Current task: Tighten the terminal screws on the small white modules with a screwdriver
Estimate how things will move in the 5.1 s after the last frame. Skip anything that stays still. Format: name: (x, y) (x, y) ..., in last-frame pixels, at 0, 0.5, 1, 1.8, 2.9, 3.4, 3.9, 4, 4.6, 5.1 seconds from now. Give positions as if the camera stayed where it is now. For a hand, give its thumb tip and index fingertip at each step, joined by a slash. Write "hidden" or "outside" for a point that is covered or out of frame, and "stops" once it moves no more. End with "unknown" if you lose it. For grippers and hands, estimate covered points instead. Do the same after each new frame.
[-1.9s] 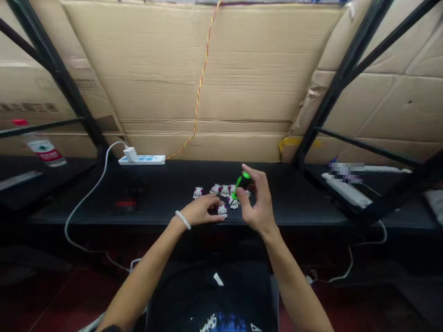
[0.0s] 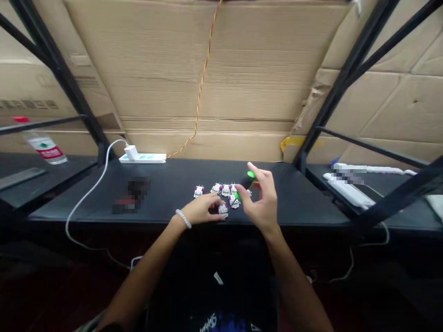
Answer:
green and black screwdriver: (244, 185) (243, 184) (243, 185) (248, 183) (260, 179) (256, 179) (239, 186) (238, 186) (238, 185) (235, 188)
left hand: (225, 219)/(222, 209) (224, 219)/(221, 209) (225, 219)/(222, 209) (223, 218)/(223, 206) (231, 206)/(229, 211) (219, 207)/(227, 207) (216, 213)/(222, 208) stops
right hand: (239, 186)/(247, 165) (244, 185)/(250, 160) (245, 187)/(249, 162) (249, 184)/(260, 158) (260, 181)/(273, 156) (252, 182)/(264, 160) (234, 189)/(242, 168) (234, 189)/(242, 168) (235, 188)/(242, 169) (234, 192)/(238, 172)

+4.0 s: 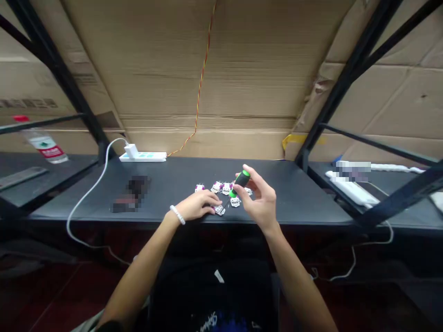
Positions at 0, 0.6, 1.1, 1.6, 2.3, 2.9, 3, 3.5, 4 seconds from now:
right hand: (235, 187)/(243, 167) (236, 187)/(243, 167) (235, 191)/(239, 170) (233, 191)/(235, 170) (242, 184)/(241, 163) (238, 186)/(244, 164) (236, 185)/(243, 165) (242, 185)/(245, 162) (244, 185)/(246, 161)

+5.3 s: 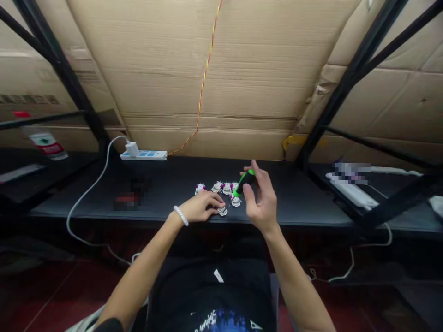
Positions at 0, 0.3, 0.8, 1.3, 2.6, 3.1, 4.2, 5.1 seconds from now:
green and black screwdriver: (243, 184) (241, 186) (241, 185) (240, 184) (241, 185) (243, 186) (251, 181) (263, 179)
right hand: (246, 186)/(252, 161) (236, 188)/(243, 167) (242, 185)/(244, 164) (246, 186)/(246, 163) (240, 189)/(245, 164) (239, 188)/(247, 164) (248, 178)/(256, 164) (261, 172)/(272, 167)

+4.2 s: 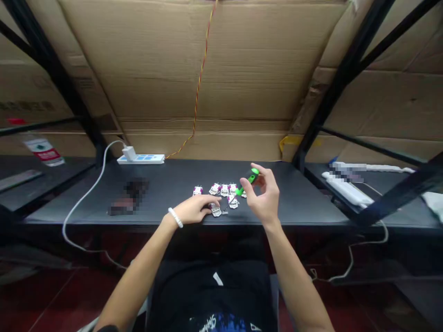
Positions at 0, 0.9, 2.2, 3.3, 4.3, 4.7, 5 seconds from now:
green and black screwdriver: (247, 183) (258, 180) (259, 180) (256, 182) (257, 182) (262, 182) (261, 181)
left hand: (210, 211)/(220, 209) (217, 215)/(227, 213) (230, 214)/(227, 213) (230, 214)/(232, 205) (229, 214)/(231, 204) (220, 212)/(231, 203) (214, 213)/(226, 201)
right hand: (243, 180)/(251, 166) (256, 174)/(267, 168) (264, 171)/(264, 170) (260, 172)/(261, 171) (261, 172)/(262, 171) (268, 171)/(268, 171) (267, 171)/(268, 171)

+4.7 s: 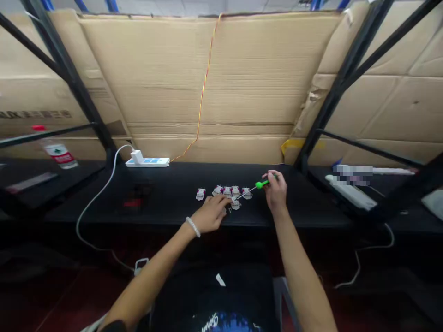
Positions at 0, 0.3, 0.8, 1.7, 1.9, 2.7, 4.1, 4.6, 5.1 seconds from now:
green and black screwdriver: (263, 184) (263, 183) (263, 183) (264, 184) (264, 184) (279, 187) (243, 208) stops
left hand: (223, 213)/(233, 204) (217, 213)/(229, 202) (228, 215)/(232, 212) (225, 212)/(229, 217) (224, 212)/(228, 218) (223, 201)/(226, 205) (218, 198)/(220, 198) stops
right hand: (269, 173)/(270, 173) (268, 173)/(270, 173) (269, 173)/(271, 172) (269, 173)/(270, 172) (269, 173)/(270, 172) (274, 175)/(273, 172) (229, 202)/(225, 200) (229, 204)/(225, 203) (229, 205)/(224, 204)

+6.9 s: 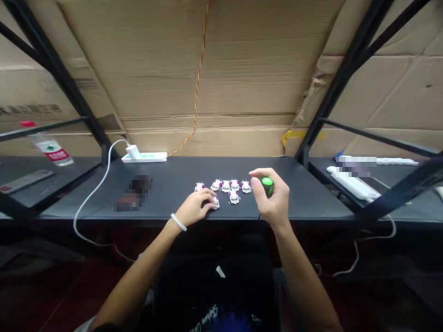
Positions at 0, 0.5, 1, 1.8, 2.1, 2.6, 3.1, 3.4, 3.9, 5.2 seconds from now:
green and black screwdriver: (267, 187) (268, 187) (259, 180) (240, 182) (236, 184) (224, 179) stops
right hand: (254, 179)/(250, 178) (255, 179)/(251, 178) (258, 179)/(262, 168) (237, 182)/(244, 171) (226, 188)/(237, 168) (219, 178)/(218, 164) (224, 177)/(217, 159) (222, 179)/(217, 161) (226, 181)/(217, 165) (222, 179)/(218, 162)

